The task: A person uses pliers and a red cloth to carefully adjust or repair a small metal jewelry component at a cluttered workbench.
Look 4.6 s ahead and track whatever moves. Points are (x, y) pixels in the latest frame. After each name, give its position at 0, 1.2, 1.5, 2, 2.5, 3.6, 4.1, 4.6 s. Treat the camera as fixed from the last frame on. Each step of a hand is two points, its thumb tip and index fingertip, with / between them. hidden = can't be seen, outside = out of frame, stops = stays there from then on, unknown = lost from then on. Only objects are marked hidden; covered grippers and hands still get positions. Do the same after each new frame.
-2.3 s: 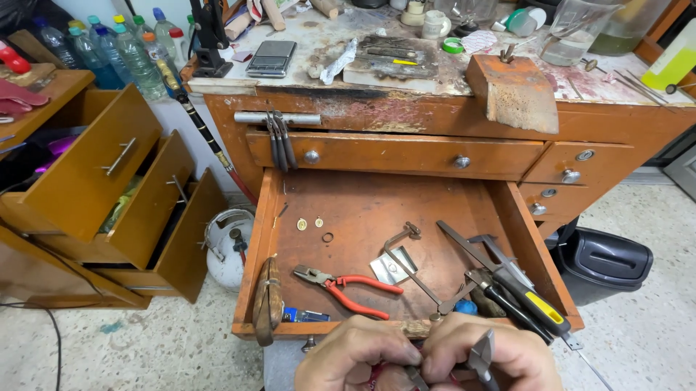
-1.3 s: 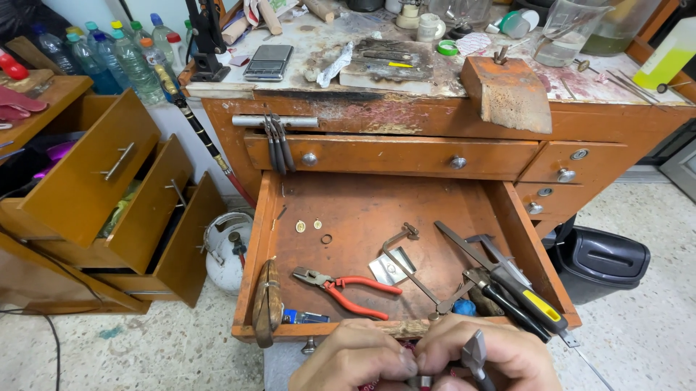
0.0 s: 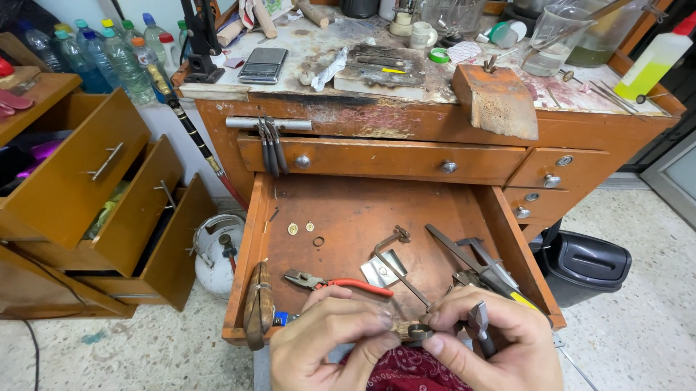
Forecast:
steel flat-nose pliers: (481, 326) (479, 332) (476, 333) outside outside (536, 378) (552, 387) (532, 344)
small metal ring: (419, 333) (415, 336) (416, 339) (425, 357) outside outside outside (485, 384)
red patterned bandana cloth: (411, 371) (415, 374) (417, 378) outside outside outside outside outside
left hand: (404, 326)/(389, 324) (409, 327)/(399, 330) (418, 339)/(406, 326) (425, 356)/(421, 351) outside outside outside (488, 378)/(477, 369)
right hand: (424, 339)/(437, 332) (420, 345)/(432, 335) (418, 346)/(429, 335) outside outside (480, 387)/outside (493, 382)/outside (484, 341)/(502, 359)

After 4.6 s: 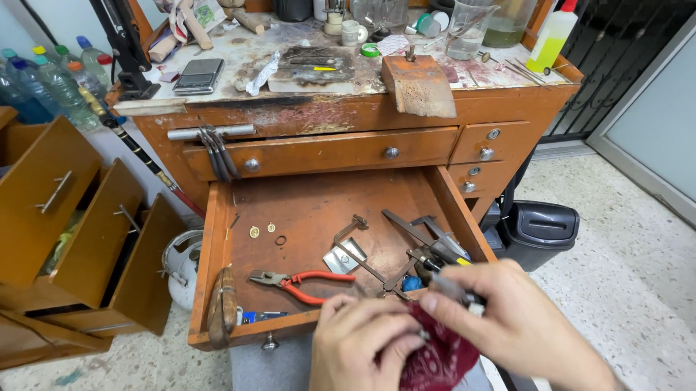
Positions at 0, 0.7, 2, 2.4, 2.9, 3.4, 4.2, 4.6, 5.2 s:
steel flat-nose pliers: (461, 294) (418, 201) (454, 269) (456, 281) (465, 283) (461, 298) (474, 315) (474, 295) (423, 306)
small metal ring: (423, 336) (397, 250) (379, 277) (390, 283) (395, 297) (400, 303) (404, 312) (393, 312) (374, 324)
red patterned bandana cloth: (437, 350) (398, 306) (387, 319) (388, 326) (393, 335) (395, 343) (396, 348) (404, 339) (394, 339)
left hand: (424, 330)/(416, 324) (396, 255)/(398, 247) (372, 274)/(368, 269) (390, 284)/(385, 275) (393, 297)/(389, 284) (395, 300)/(393, 303) (423, 319)/(404, 290) (399, 310)/(395, 302) (378, 318)/(372, 316)
right hand: (421, 299)/(439, 312) (390, 229)/(396, 241) (394, 288)/(396, 258) (396, 287)/(399, 274) (404, 312)/(407, 295) (406, 309)/(404, 299) (410, 313)/(414, 308) (440, 310)/(421, 308) (419, 297)/(401, 248)

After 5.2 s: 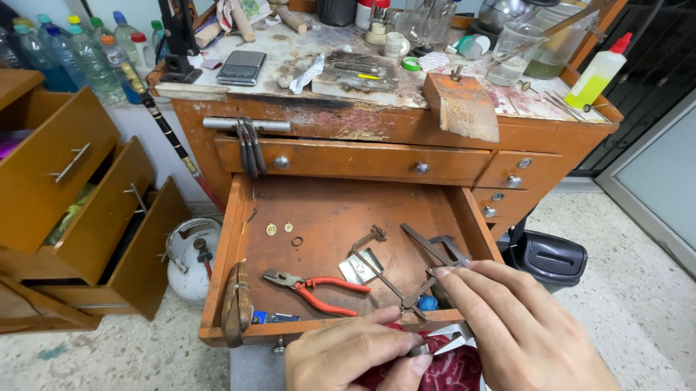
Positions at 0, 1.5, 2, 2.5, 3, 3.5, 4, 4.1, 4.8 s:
steel flat-nose pliers: (465, 336) (443, 335) (443, 337) (440, 348) (439, 353) (437, 363) (484, 363) (478, 358) (473, 342)
small metal ring: (419, 350) (402, 346) (401, 347) (402, 358) (400, 362) (387, 364) (382, 363) (383, 364) (405, 352)
red patterned bandana cloth: (440, 369) (425, 373) (430, 376) (420, 382) (420, 388) (400, 389) (407, 361) (406, 361) (415, 347)
left hand: (424, 344)/(418, 341) (404, 345)/(394, 339) (405, 349)/(397, 326) (404, 363)/(405, 343) (402, 363)/(406, 349) (382, 352)/(402, 353) (380, 349)/(381, 349) (383, 358)/(385, 352) (408, 347)/(404, 333)
right hand: (460, 326)/(445, 272) (439, 330)/(446, 290) (452, 321)/(443, 291) (441, 341)/(432, 296) (439, 351)/(428, 300) (432, 358)/(428, 306) (443, 371)/(412, 357) (429, 368)/(395, 351) (405, 347)/(404, 346)

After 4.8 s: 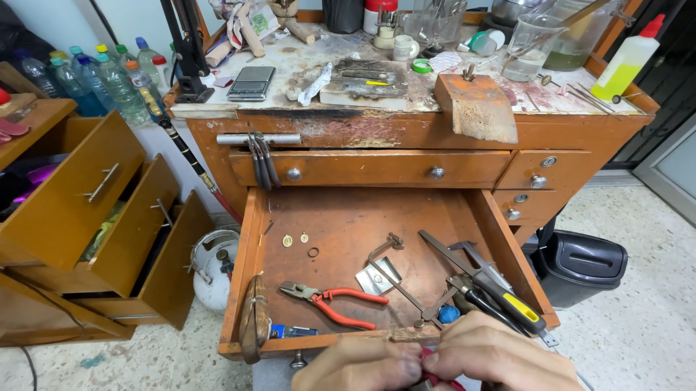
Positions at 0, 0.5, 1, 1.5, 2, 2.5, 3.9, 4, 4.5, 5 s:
steel flat-nose pliers: (499, 370) (495, 358) (493, 368) (495, 382) (505, 366) (490, 355) (457, 365) (454, 365) (450, 359) (446, 357)
small metal ring: (424, 380) (421, 361) (412, 361) (419, 366) (432, 361) (416, 353) (405, 372) (406, 375) (405, 366) (403, 368)
red patterned bandana cloth: (435, 375) (392, 368) (404, 377) (411, 383) (400, 369) (425, 375) (426, 380) (428, 381) (429, 376) (433, 378)
left hand: (427, 375)/(422, 360) (405, 353)/(423, 333) (407, 346)/(409, 353) (406, 348)/(416, 354) (425, 361)/(427, 353) (415, 349)/(408, 342) outside/(399, 359) outside/(400, 360) (424, 372)/(398, 340) (412, 380)/(408, 332)
right hand: (424, 375)/(423, 372) (423, 368)/(431, 362) (417, 370)/(416, 356) (417, 377)/(420, 366) (430, 373)/(436, 368) (490, 364)/(446, 357) (450, 351)/(452, 324) (454, 348)/(451, 327) (462, 331)/(446, 318) (459, 341)/(448, 325)

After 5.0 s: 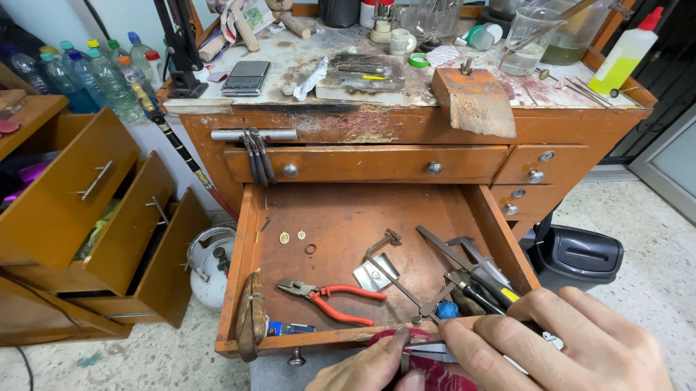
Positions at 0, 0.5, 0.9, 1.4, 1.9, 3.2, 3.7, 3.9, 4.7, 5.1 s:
steel flat-nose pliers: (449, 351) (446, 350) (445, 346) (457, 355) (459, 345) (529, 380) outside outside outside outside
small metal ring: (405, 363) (403, 364) (404, 358) (412, 368) (418, 351) hidden hidden hidden hidden outside
red patterned bandana cloth: (435, 373) (438, 375) (432, 381) (434, 383) hidden outside outside outside outside (402, 367)
left hand: (414, 374)/(409, 327) (414, 369)/(413, 326) (423, 351)/(420, 328) (429, 357)/(414, 355) (440, 353)/(409, 340) outside (468, 385)/outside (463, 387)/outside (406, 385)/outside outside
right hand: (462, 334)/(451, 318) (464, 330)/(449, 318) (471, 327)/(451, 315) (471, 332)/(464, 322) (481, 336)/(473, 320) outside/(504, 374) (488, 390)/(465, 353) outside/(462, 357) (488, 371)/(488, 383) (493, 347)/(481, 363)

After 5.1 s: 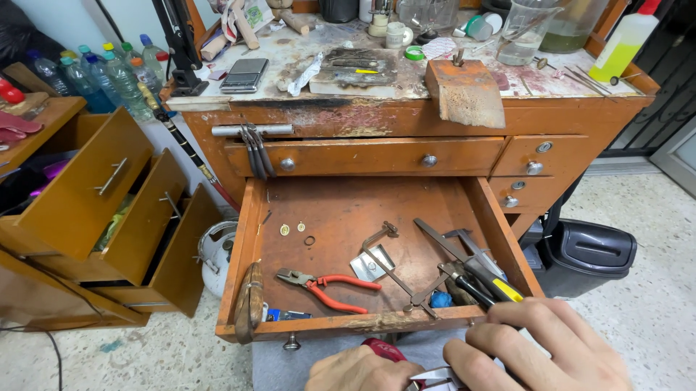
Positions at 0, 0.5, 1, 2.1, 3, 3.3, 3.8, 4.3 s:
steel flat-nose pliers: (451, 379) (448, 382) (446, 380) (454, 380) (473, 381) (522, 377) (476, 353) (461, 342)
small metal ring: (413, 386) hidden hidden (402, 382) (403, 383) (402, 372) (399, 345) (389, 343)
red patterned bandana cloth: (387, 353) (394, 367) (408, 382) hidden (418, 383) (425, 380) (408, 359) (412, 352)
left hand: (425, 383)/outside (417, 388)/outside (417, 388)/outside (420, 378)/outside (435, 387)/outside (452, 374)/(447, 356) (388, 334)/(399, 332) (391, 340)/(389, 321)
right hand: (461, 331)/(450, 346) (454, 348)/(452, 348) (455, 345)/(453, 353) (461, 350)/(466, 351) (486, 363)/(480, 352) (482, 387)/(459, 363) (418, 352)/(421, 331) (405, 350)/(413, 341)

